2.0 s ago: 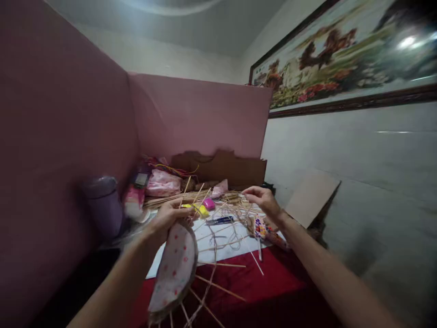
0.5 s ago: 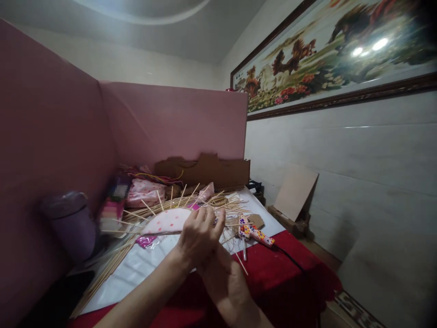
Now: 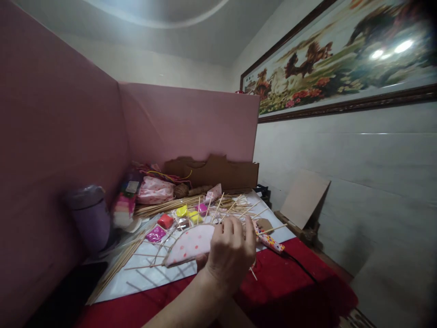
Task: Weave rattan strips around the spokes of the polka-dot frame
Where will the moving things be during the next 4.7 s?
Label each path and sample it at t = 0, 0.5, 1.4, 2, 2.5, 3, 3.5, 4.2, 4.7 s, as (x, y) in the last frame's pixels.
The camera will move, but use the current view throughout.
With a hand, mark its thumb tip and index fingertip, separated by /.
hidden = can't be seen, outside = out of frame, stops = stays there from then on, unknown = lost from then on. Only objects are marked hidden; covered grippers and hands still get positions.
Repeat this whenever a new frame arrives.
polka-dot frame with spokes: (193, 243) (206, 222) (171, 211) (170, 212) (168, 210) (176, 218) (178, 220) stops
braided rattan strip: hidden (238, 221) (226, 220) (219, 217) (218, 214) (224, 221) (226, 225) stops
left hand: (243, 234)/(252, 216) (233, 271)/(237, 280) (177, 213)/(175, 205) (176, 212)/(172, 202) (196, 209)/(202, 205) (201, 216)/(208, 206) (200, 219)/(209, 212) (201, 220)/(211, 213) (204, 222)/(211, 213)

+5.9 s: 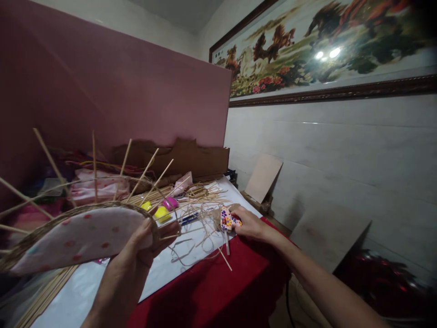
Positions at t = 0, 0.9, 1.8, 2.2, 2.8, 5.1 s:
polka-dot frame with spokes: (87, 235) (93, 237) (107, 236) (109, 237) stops
floral hot glue gun: (231, 220) (253, 208) (209, 222) (203, 224) (198, 224) (190, 225)
braided rattan strip: (176, 219) (178, 218) (186, 224) stops
left hand: (157, 222)/(158, 207) (159, 222)/(165, 212) (161, 226)/(168, 213) (162, 226)/(168, 212) (163, 228)/(172, 216) (162, 227)/(166, 214)
right hand: (235, 227)/(229, 219) (252, 213)/(248, 215) (217, 237)/(217, 243) (214, 236)/(206, 238) (215, 236)/(207, 241) (223, 243)/(215, 240)

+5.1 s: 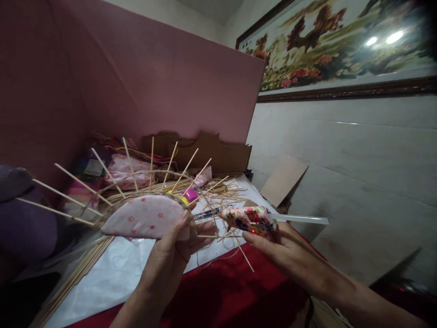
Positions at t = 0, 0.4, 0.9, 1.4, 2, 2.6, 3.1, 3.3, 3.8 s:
polka-dot frame with spokes: (145, 217) (145, 217) (144, 217) (143, 217) (141, 216) (141, 216) (133, 218) (134, 216) (148, 213)
floral hot glue gun: (249, 220) (247, 222) (250, 219) (297, 195) (274, 231) (294, 242) stops
braided rattan strip: (214, 218) (214, 218) (214, 218) (211, 216) (211, 215) (210, 215) (209, 210) (210, 211) (216, 214)
right hand: (254, 242)/(243, 238) (254, 243)/(243, 244) (258, 246)/(244, 236) (277, 206)/(278, 223) (279, 234)/(269, 226) (249, 214)/(245, 216) (213, 166)/(215, 167) (211, 176)/(213, 172) (231, 234)/(222, 216)

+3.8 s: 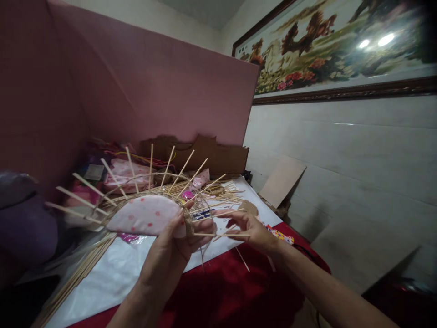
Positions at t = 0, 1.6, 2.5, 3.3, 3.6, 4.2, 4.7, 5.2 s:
polka-dot frame with spokes: (145, 215) (142, 210) (151, 220) (150, 227) (140, 228) (144, 229) (148, 229) (145, 231)
braided rattan strip: (211, 215) (209, 212) (215, 222) (214, 226) (206, 227) (207, 234) (212, 237) (209, 238)
left hand: (185, 213)/(191, 201) (180, 208)/(191, 208) (183, 214)/(197, 216) (187, 223)/(196, 213) (178, 222)/(187, 214) (179, 227)/(189, 219) (184, 229)/(194, 218) (181, 232)/(192, 218)
right hand: (226, 234)/(217, 217) (227, 260)/(232, 268) (213, 239)/(213, 248) (219, 223)/(222, 230) (232, 225)/(233, 230) (243, 220)/(241, 223) (236, 231)/(231, 231) (246, 225)/(248, 229)

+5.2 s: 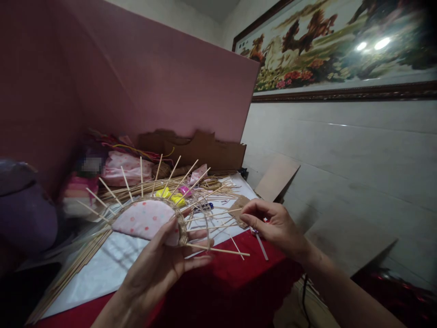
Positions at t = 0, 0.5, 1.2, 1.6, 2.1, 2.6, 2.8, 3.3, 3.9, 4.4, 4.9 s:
polka-dot frame with spokes: (145, 220) (155, 225) (161, 223) (161, 223) (163, 222) (164, 222) (163, 223) (161, 223) (159, 216) (153, 198) (152, 207)
braided rattan strip: (207, 228) (215, 235) (221, 238) (221, 238) (222, 238) (223, 238) (222, 238) (222, 237) (217, 226) (213, 212) (213, 213)
left hand: (181, 221)/(190, 210) (188, 226)/(197, 217) (194, 228)/(203, 218) (194, 227)/(203, 217) (196, 228)/(206, 219) (196, 227)/(207, 226) (195, 227)/(205, 224) (194, 227)/(207, 228) (194, 219)/(205, 210) (189, 198)/(197, 194) (189, 206)/(200, 203)
right hand: (242, 216)/(244, 220) (229, 226)/(233, 230) (223, 233)/(225, 233) (223, 232)/(225, 232) (222, 232)/(223, 234) (220, 231)/(220, 234) (220, 231)/(219, 236) (218, 231)/(217, 235) (216, 221)/(211, 222) (226, 230)/(222, 227) (216, 224)/(212, 214)

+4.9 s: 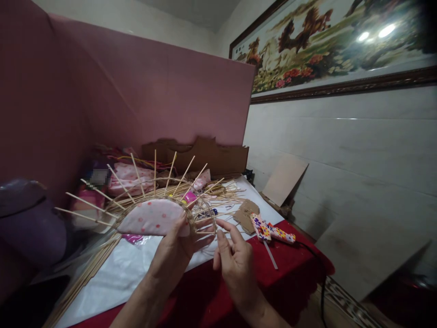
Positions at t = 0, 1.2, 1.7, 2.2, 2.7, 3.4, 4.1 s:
polka-dot frame with spokes: (153, 218) (150, 216) (147, 214) (157, 214) (152, 212) (151, 212) (161, 212)
left hand: (190, 215)/(201, 211) (186, 214)/(194, 207) (187, 212)/(194, 199) (192, 218)/(205, 213) (185, 216)/(197, 217) (183, 215)/(194, 221) (189, 218)/(203, 214)
right hand: (218, 232)/(214, 221) (244, 224)/(248, 232) (233, 233)/(236, 236) (236, 230)/(230, 241) (217, 198)/(219, 197) (215, 208)/(210, 205) (216, 205)/(218, 209)

